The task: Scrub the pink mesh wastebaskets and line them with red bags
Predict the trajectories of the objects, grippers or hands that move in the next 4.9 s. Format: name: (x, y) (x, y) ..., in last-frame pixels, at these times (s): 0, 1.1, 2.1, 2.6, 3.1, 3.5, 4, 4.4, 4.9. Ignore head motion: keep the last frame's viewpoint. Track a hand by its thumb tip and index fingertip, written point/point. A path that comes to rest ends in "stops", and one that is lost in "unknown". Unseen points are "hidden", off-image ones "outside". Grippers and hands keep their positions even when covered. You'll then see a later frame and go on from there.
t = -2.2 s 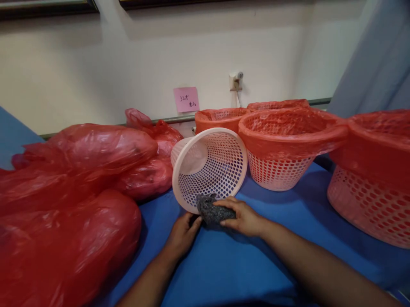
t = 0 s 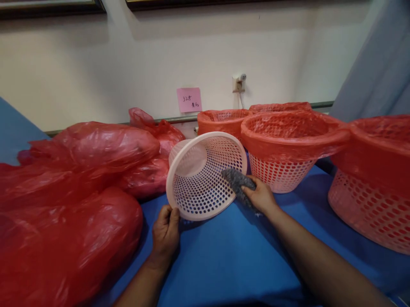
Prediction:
pale pink mesh wastebasket: (206, 174) (211, 172) (199, 177) (193, 184) (204, 176) (205, 178) (200, 180) (196, 182) (200, 179)
gray scrubbing cloth: (240, 185) (150, 190) (232, 220) (202, 166) (209, 226) (237, 189) (156, 185) (229, 144) (226, 224)
left hand: (178, 207)/(179, 217) (172, 213)/(170, 205) (174, 211)/(170, 201) (166, 215)/(177, 199) (182, 217)/(179, 198) (182, 215)/(177, 198) unknown
right hand: (243, 187)/(243, 178) (174, 199)/(156, 185) (228, 214)/(226, 212) (205, 183)/(204, 158) (225, 226)/(217, 227) (246, 203)/(241, 195) (183, 196)/(171, 174) (235, 159)/(237, 149) (224, 223)/(222, 220)

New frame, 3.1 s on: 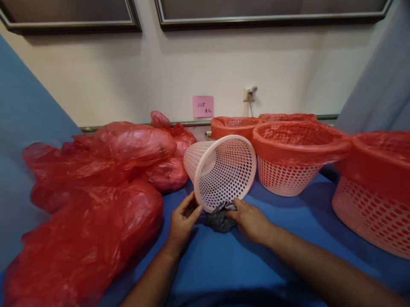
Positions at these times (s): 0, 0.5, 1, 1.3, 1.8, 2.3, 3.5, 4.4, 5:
pale pink mesh wastebasket: (220, 172) (220, 174) (216, 176) (213, 178) (215, 175) (219, 169) (218, 175) (220, 173) (210, 182)
gray scrubbing cloth: (221, 218) (247, 188) (184, 174) (243, 146) (236, 218) (198, 208) (246, 194) (196, 215) (232, 154)
right hand: (236, 219)/(228, 220) (256, 200)/(250, 193) (206, 186)/(197, 166) (249, 159)/(250, 151) (235, 217)/(232, 215) (216, 213)/(205, 206) (251, 200)/(248, 194) (210, 226)/(205, 227) (244, 169)/(237, 151)

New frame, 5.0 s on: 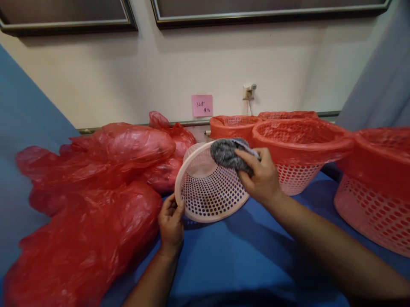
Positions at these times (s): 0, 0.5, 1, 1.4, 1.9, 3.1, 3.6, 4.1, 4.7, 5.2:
pale pink mesh wastebasket: (209, 182) (215, 175) (212, 159) (215, 165) (220, 171) stops
gray scrubbing cloth: (231, 154) (252, 211) (226, 222) (257, 217) (261, 221) stops
filled red plastic bag: (131, 146) (131, 146) (131, 146) (131, 146) (131, 146) (131, 146) hidden hidden (157, 121) (171, 132)
left hand: (184, 201)/(180, 193) (186, 200)/(182, 193) (184, 178)/(178, 177) (186, 158)/(179, 156) (189, 167)/(183, 165) (25, 143)/(34, 140) unknown
right hand: (243, 169)/(236, 151) (251, 206)/(250, 202) (243, 227)/(229, 212) (258, 210)/(257, 212) (258, 209)/(253, 201) (226, 225)/(219, 225) (224, 233)/(217, 235) (223, 236)/(217, 239) (221, 236)/(216, 238) (223, 240)/(215, 240)

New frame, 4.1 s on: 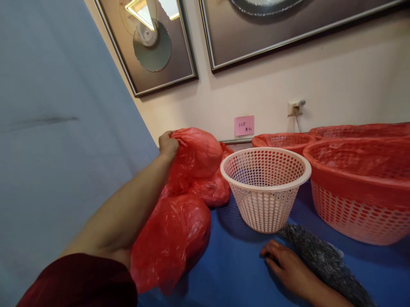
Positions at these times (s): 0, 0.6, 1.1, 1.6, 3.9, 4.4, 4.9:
filled red plastic bag: hidden (214, 143) (224, 152) (224, 152) (224, 152) (224, 152) hidden
empty red liner bag: hidden hidden hidden hidden (201, 158) (227, 180) (294, 238)

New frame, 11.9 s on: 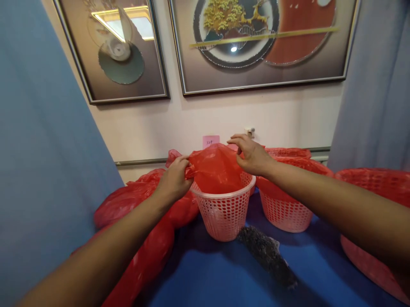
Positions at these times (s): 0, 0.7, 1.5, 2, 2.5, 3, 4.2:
pale pink mesh wastebasket: (224, 207) (224, 207) (224, 207) (224, 207) (216, 220) (216, 221) (221, 223)
empty red liner bag: (217, 168) (220, 165) (220, 174) (220, 175) (218, 182) (218, 185) (216, 186)
left hand: (192, 176)/(195, 169) (203, 174)/(205, 165) (204, 205)/(204, 209) (210, 210)/(213, 204) (190, 210)/(200, 191) (192, 209)/(199, 190) (186, 227)/(189, 230)
right hand: (237, 158)/(224, 146) (241, 151)/(240, 155) (261, 187)/(256, 187) (228, 201)/(219, 191) (250, 204)/(242, 206) (239, 225)/(231, 223) (231, 209)/(226, 206)

